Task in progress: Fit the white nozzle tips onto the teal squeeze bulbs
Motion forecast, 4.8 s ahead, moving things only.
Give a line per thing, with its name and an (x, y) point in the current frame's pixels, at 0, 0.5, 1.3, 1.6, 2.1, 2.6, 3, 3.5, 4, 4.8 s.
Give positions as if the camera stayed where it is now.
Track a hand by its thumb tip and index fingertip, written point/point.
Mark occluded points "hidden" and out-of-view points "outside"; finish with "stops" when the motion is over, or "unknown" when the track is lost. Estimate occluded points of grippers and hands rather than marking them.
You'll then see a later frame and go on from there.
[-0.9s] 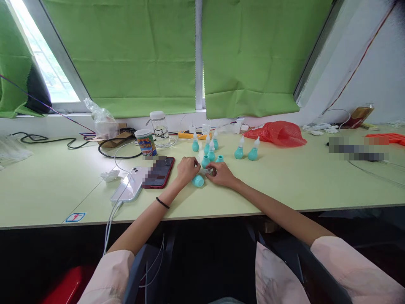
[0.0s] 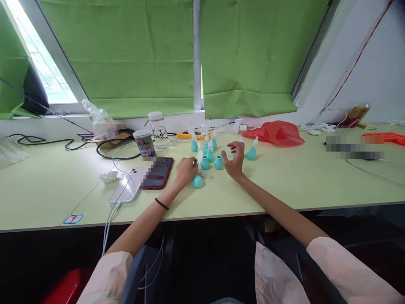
teal squeeze bulb: (237, 152) (237, 152) (233, 149) (228, 151) (210, 167) (210, 167) (210, 170) (212, 169) (212, 167) (213, 165)
white nozzle tip: (241, 139) (244, 139) (248, 139) (239, 140) (205, 162) (203, 161) (202, 161) (204, 163) (205, 162) (207, 158)
left hand: (195, 164)/(197, 162) (209, 169)/(204, 173) (205, 163)/(199, 172) (210, 167)/(206, 172) (201, 158)/(201, 166) (201, 154)/(203, 164) (198, 152)/(201, 161) (195, 153)/(197, 157) (197, 160)/(199, 156) (205, 162)/(208, 161)
right hand: (225, 151)/(228, 147) (233, 149)/(239, 139) (237, 146)/(236, 138) (229, 149)/(229, 139) (207, 174)/(201, 171) (207, 173)/(198, 167) (205, 171)/(205, 163) (207, 169)/(205, 161) (207, 168)/(204, 160) (209, 164)/(206, 156)

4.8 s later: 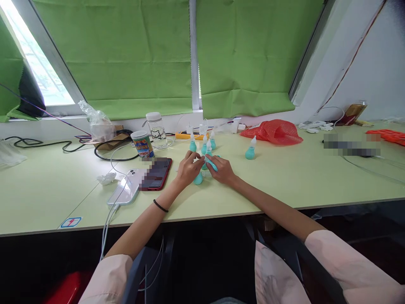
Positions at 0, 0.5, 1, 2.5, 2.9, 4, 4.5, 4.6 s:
white nozzle tip: (205, 158) (205, 157) (205, 157) (205, 156) (208, 157) (200, 168) stops
left hand: (204, 162)/(206, 161) (204, 161)/(205, 162) (202, 159)/(203, 159) (201, 156)/(202, 157) (195, 159)/(197, 160) (204, 160)/(201, 168) (203, 163)/(198, 171) (204, 162)/(196, 172)
right hand: (208, 164)/(205, 156) (207, 164)/(205, 156) (207, 163)/(205, 155) (208, 162)/(206, 154) (210, 162)/(208, 154) (203, 174)/(203, 168) stops

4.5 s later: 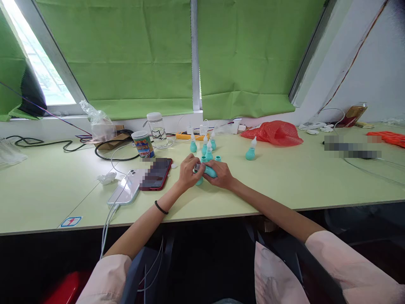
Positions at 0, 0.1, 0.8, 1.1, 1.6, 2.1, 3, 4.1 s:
teal squeeze bulb: (199, 181) (199, 181) (199, 181) (199, 181) (199, 181) (199, 181) (206, 165) (232, 153)
teal squeeze bulb: (210, 171) (210, 171) (210, 170) (220, 158) (231, 147) (222, 154) stops
white nozzle tip: (198, 167) (198, 167) (200, 167) (192, 155) (191, 158) (194, 161) hidden hidden
left hand: (204, 163)/(198, 171) (205, 162)/(196, 172) (204, 158)/(196, 168) (196, 150)/(192, 161) (193, 160)/(194, 155) (193, 164)/(196, 155) (207, 166)/(206, 161) (204, 167)/(204, 168)
right hand: (202, 174)/(203, 166) (202, 174)/(203, 167) (203, 173)/(203, 166) (214, 161)/(216, 153) (228, 147)/(230, 143) (222, 156)/(221, 150) (206, 171)/(206, 163) (240, 146)/(248, 139)

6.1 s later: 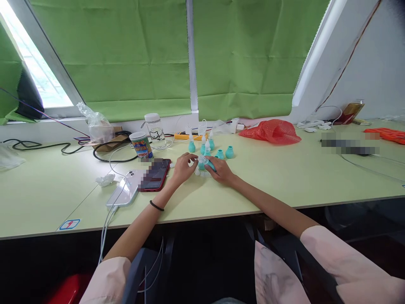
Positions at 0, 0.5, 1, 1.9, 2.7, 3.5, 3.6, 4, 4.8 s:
teal squeeze bulb: (211, 166) (211, 164) (211, 164) (213, 164) (207, 170) (203, 174) (206, 169) (227, 146) (226, 162)
white nozzle tip: (204, 160) (204, 158) (205, 158) (206, 157) (198, 167) (191, 165) (191, 164) (193, 167) (196, 172)
left hand: (196, 161)/(198, 160) (202, 162)/(203, 164) (201, 161)/(202, 161) (195, 159)/(195, 161) (195, 158)/(196, 164) (196, 153)/(192, 166) (194, 151)/(191, 165) (202, 169)/(192, 170) (197, 176)/(198, 168)
right hand: (206, 166)/(203, 159) (207, 164)/(203, 160) (206, 163)/(205, 159) (208, 163)/(206, 158) (200, 172)/(202, 168) (199, 176)/(199, 173) (202, 172)/(202, 168) (223, 147)/(224, 144) (226, 157)/(229, 153)

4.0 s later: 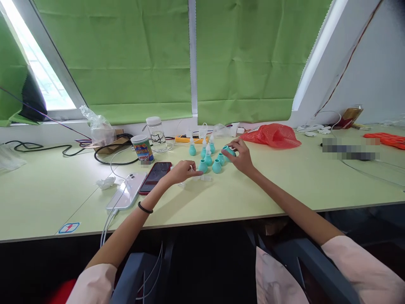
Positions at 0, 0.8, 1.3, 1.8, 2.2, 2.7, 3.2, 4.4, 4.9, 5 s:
teal squeeze bulb: (229, 151) (227, 166) stops
teal bulb with white nozzle: (211, 146) (211, 146) hidden hidden hidden (212, 168) (214, 177) (216, 176) (214, 172) (214, 172)
teal bulb with white nozzle: (208, 158) (208, 158) (208, 158) (208, 158) (208, 156) (224, 179) (229, 191) (229, 192) (214, 190) (209, 189)
left hand: (204, 173)/(194, 174) (198, 180)/(199, 171) (199, 176)/(198, 168) (200, 179)/(195, 167) (201, 178)/(198, 163) (194, 168)/(196, 162) (205, 167)/(197, 181) (210, 177)/(205, 179) (207, 173)/(209, 170) (207, 173)/(209, 169)
right hand: (224, 151)/(226, 148) (227, 161)/(230, 157) (201, 150)/(213, 128) (202, 148)/(207, 145) (201, 140)/(205, 140) (206, 172)/(216, 171) (208, 183)/(215, 182) (207, 182)/(209, 176) (210, 168)/(211, 171) (210, 166)/(214, 170)

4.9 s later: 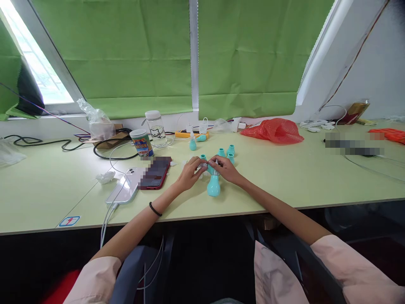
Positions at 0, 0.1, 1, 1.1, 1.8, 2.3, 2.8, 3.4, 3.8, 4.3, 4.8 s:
teal bulb with white nozzle: (213, 167) (213, 166) (243, 155) (241, 155) (238, 155) stops
teal bulb with white nozzle: (213, 185) (208, 184) (215, 168) (215, 168) (211, 173) (215, 171) (216, 170) (220, 171) stops
right hand: (209, 162)/(211, 166) (210, 161)/(214, 165) (243, 143)/(248, 141) (240, 146)/(245, 141) (235, 147)/(244, 138) (211, 173)/(211, 164) (211, 172)/(212, 164) (215, 175)/(217, 169) (215, 172)/(216, 166) stops

